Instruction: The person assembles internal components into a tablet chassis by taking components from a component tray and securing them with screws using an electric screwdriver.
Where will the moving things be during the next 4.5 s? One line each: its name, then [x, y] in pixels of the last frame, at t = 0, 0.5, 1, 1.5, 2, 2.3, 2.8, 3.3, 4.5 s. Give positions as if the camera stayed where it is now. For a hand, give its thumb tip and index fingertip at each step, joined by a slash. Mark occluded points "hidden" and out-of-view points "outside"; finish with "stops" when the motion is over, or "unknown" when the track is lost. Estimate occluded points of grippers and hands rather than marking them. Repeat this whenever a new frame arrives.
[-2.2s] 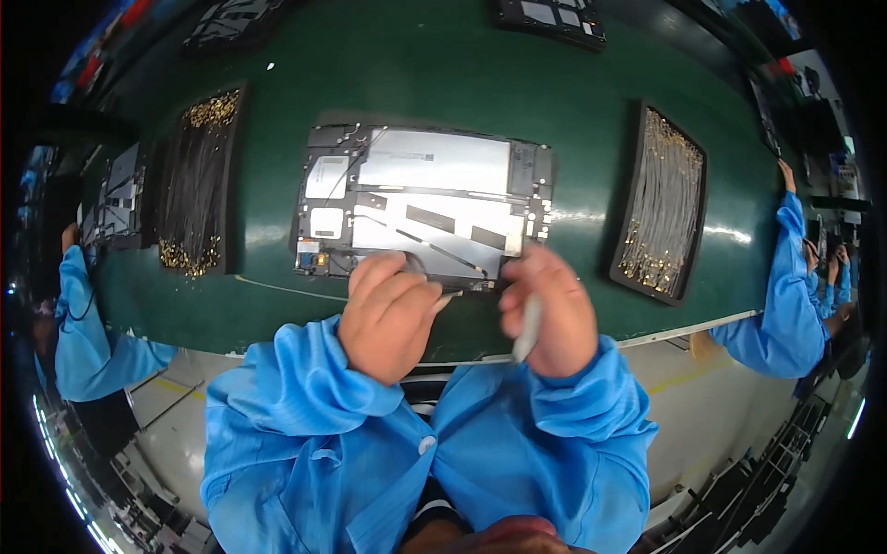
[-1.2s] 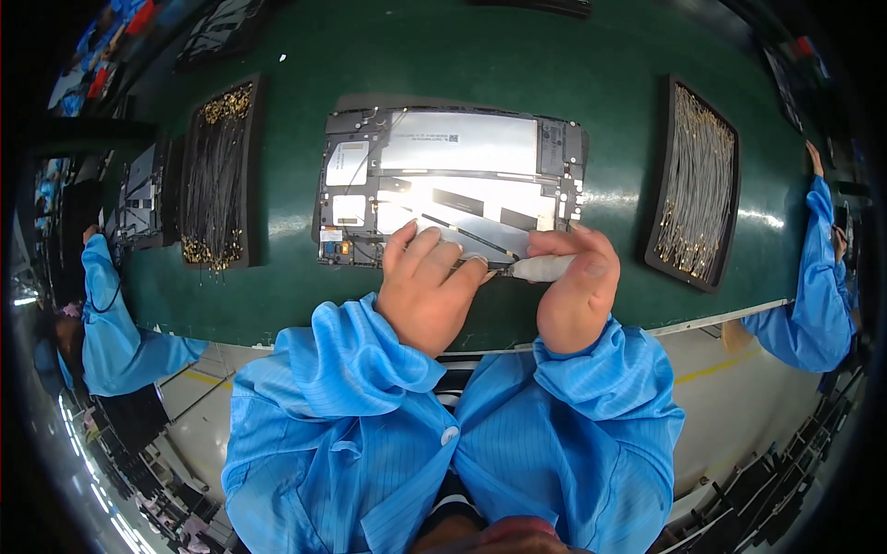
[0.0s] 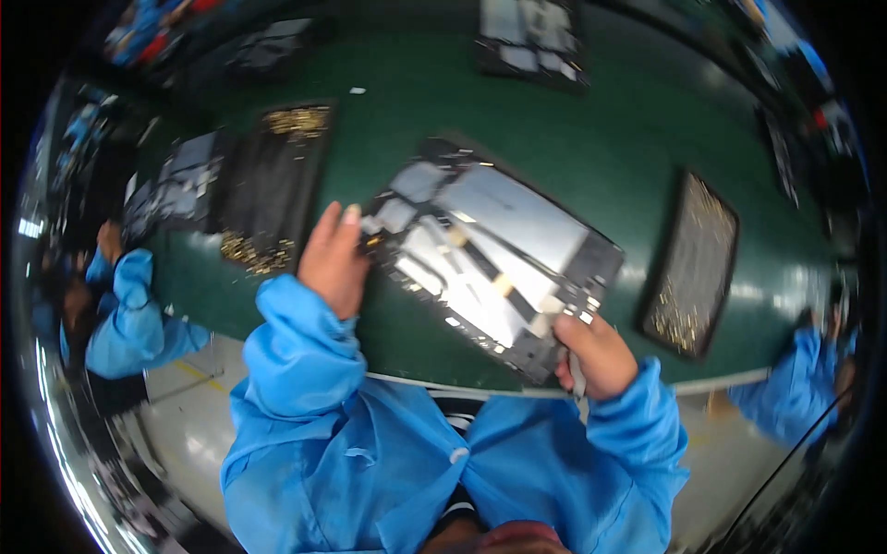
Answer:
open tablet chassis: [488, 258] [381, 87] [236, 48] stops
open tablet chassis: [531, 36] [531, 36] [531, 36] [486, 30] [518, 22] [514, 251] [489, 241] stops
white pointed hand tool: [578, 381] [468, 288] [546, 310] hidden hidden hidden hidden hidden hidden
left hand: [351, 215]/[357, 205] [337, 135]/[372, 133] [313, 56]/[313, 82] [432, 34]/[433, 59] [441, 43]/[449, 39] [399, 187]/[407, 186] [291, 174]/[286, 180] [281, 181]/[273, 186] [398, 337]/[396, 322]
right hand: [563, 317]/[548, 324] [461, 230]/[451, 230] [547, 262]/[536, 264] [517, 280]/[506, 278] [506, 301]/[500, 290] [447, 390]/[441, 372] [430, 353]/[431, 336] [431, 350]/[432, 336] [470, 334]/[467, 319]

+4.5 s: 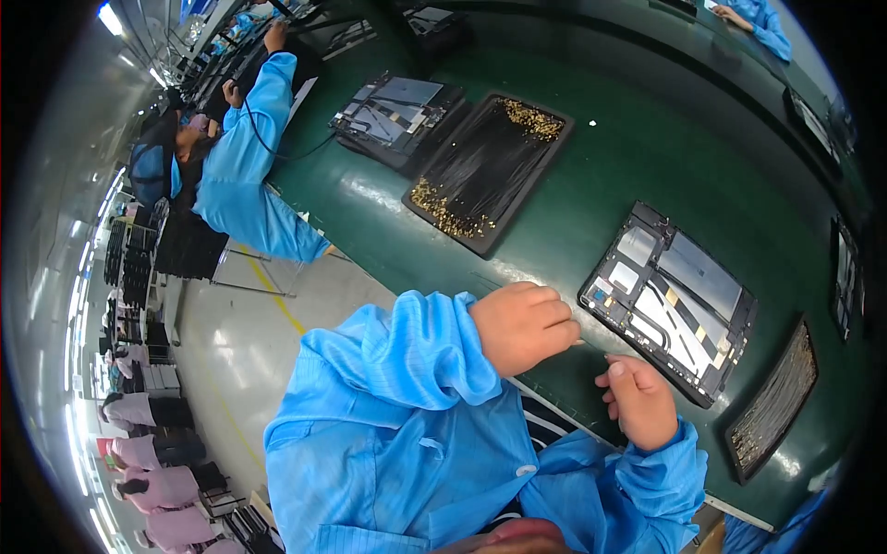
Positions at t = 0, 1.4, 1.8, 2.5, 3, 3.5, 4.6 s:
white pointed hand tool: hidden [669, 375] [659, 341] [655, 332] [653, 327] [648, 321] hidden
left hand: [561, 342]/[570, 328] [611, 326]/[623, 317] [610, 331]/[622, 321] [608, 328]/[615, 317] [584, 307]/[576, 329] [561, 310]/[557, 301] [593, 330]/[589, 327]
right hand: [615, 367]/[608, 355] [703, 326]/[687, 314] [686, 329]/[692, 311] [651, 314]/[654, 307] [677, 313]/[680, 298] [670, 310]/[678, 292] [621, 278]/[624, 271]

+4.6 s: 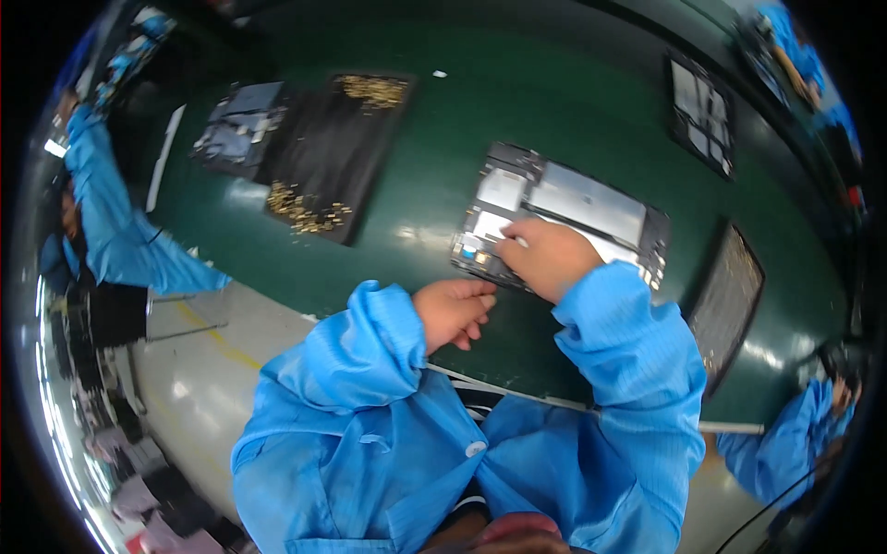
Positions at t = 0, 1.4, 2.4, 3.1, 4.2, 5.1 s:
white pointed hand tool: hidden hidden [718, 411] [571, 385] [629, 322] [625, 321]
left hand: [493, 299]/[493, 293] [516, 303]/[516, 304] [535, 330]/[526, 312] [538, 350]/[551, 335] [562, 315]/[577, 303] [569, 314]/[576, 304]
right hand: [509, 240]/[515, 229] [733, 374]/[726, 381] [756, 379]/[742, 370] [565, 342]/[550, 351] [667, 324]/[664, 296] [655, 323]/[655, 304]

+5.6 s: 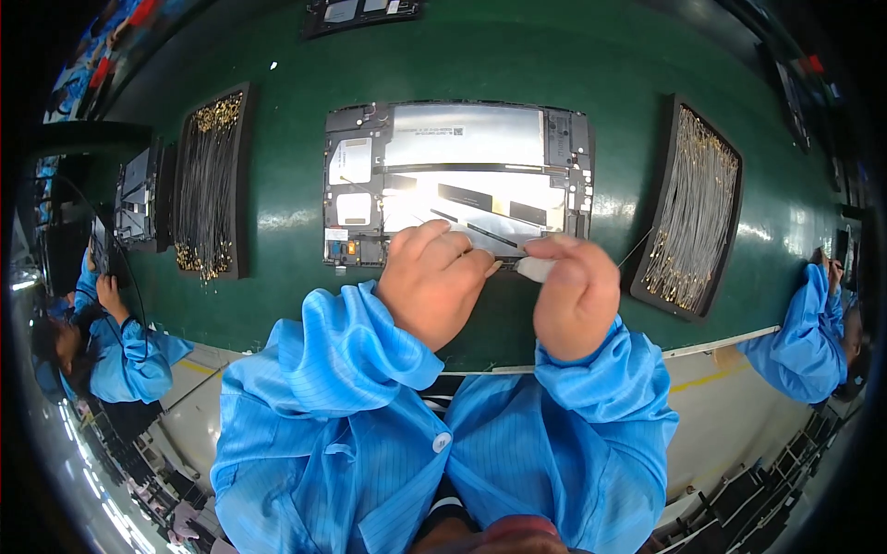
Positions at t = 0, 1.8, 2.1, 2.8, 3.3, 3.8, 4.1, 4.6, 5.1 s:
open tablet chassis: [360, 11] [304, 12] [299, 8] [399, 181] [413, 172] [409, 171] [411, 175] [451, 164] [433, 173]
white pointed hand tool: [536, 269] [557, 271] [541, 267] [574, 243] [570, 232] hidden hidden hidden [454, 301]
left hand: [481, 272]/[484, 258] [243, 40]/[259, 58] [267, 25]/[280, 27] [286, 211]/[297, 222] [192, 237]/[189, 235] [372, 321]/[342, 275] [385, 293]/[343, 259] [371, 241]/[346, 195] [246, 165]/[244, 168]
right hand: [553, 260]/[555, 241] [593, 245]/[582, 226] [577, 253]/[580, 227] [597, 188]/[587, 181] [579, 175]/[579, 169] [544, 110]/[559, 100] [519, 145]/[536, 137] [588, 181]/[599, 170] [426, 304]/[426, 279]

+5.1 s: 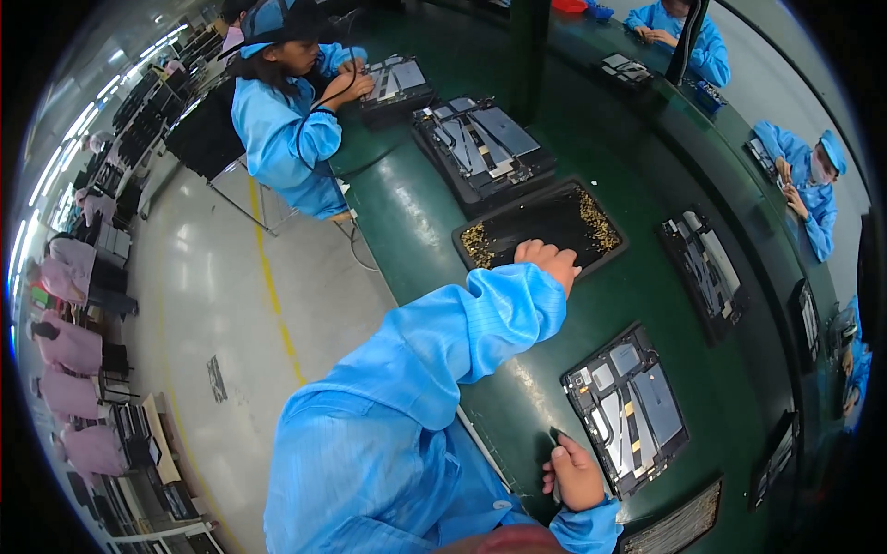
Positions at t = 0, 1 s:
right hand: [549, 456]/[551, 440] [573, 443]/[563, 434]

